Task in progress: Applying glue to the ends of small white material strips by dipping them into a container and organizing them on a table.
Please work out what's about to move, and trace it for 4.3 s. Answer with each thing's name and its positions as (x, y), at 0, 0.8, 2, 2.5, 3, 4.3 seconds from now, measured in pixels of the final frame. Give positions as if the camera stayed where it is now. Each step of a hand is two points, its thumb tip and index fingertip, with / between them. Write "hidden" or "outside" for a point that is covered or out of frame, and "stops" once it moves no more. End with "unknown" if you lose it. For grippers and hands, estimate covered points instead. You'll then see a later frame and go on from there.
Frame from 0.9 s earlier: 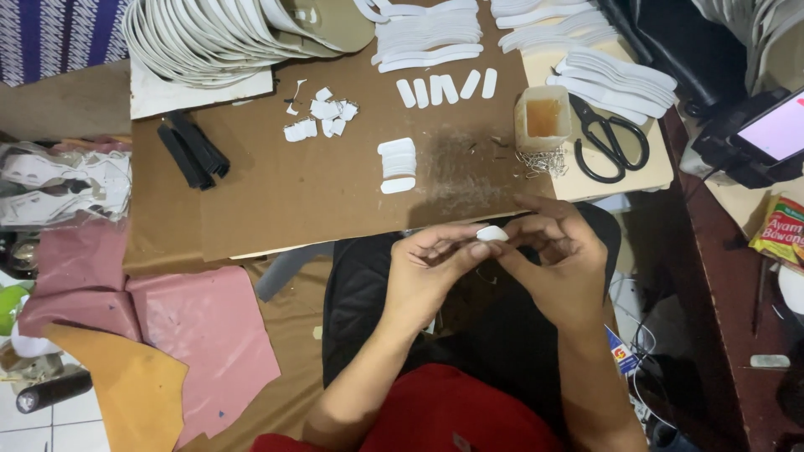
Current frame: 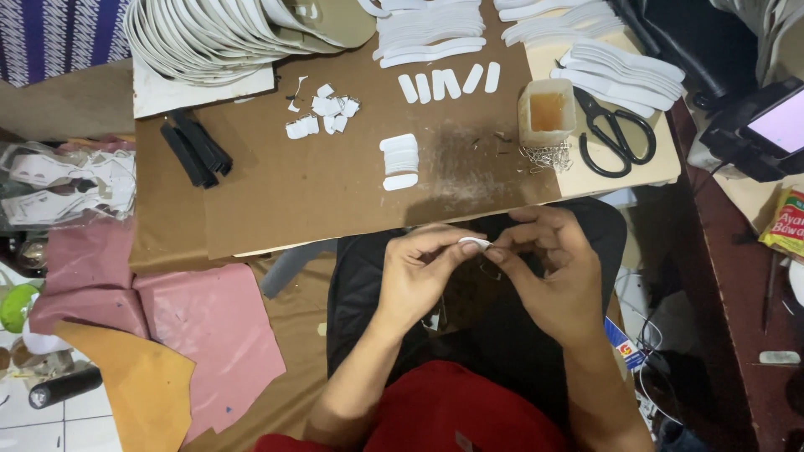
small white strip: (474, 242) (442, 226) (476, 229) (479, 222) (458, 218) (462, 232)
left hand: (484, 245)/(486, 241) (462, 230)/(459, 226) (473, 226)/(473, 224) (480, 228)/(477, 218) (453, 216)/(457, 216) (474, 237)/(471, 237)
right hand: (490, 249)/(513, 213) (492, 240)/(513, 211) (493, 228)/(509, 205) (484, 225)/(506, 187) (467, 221)/(491, 195) (480, 233)/(498, 210)

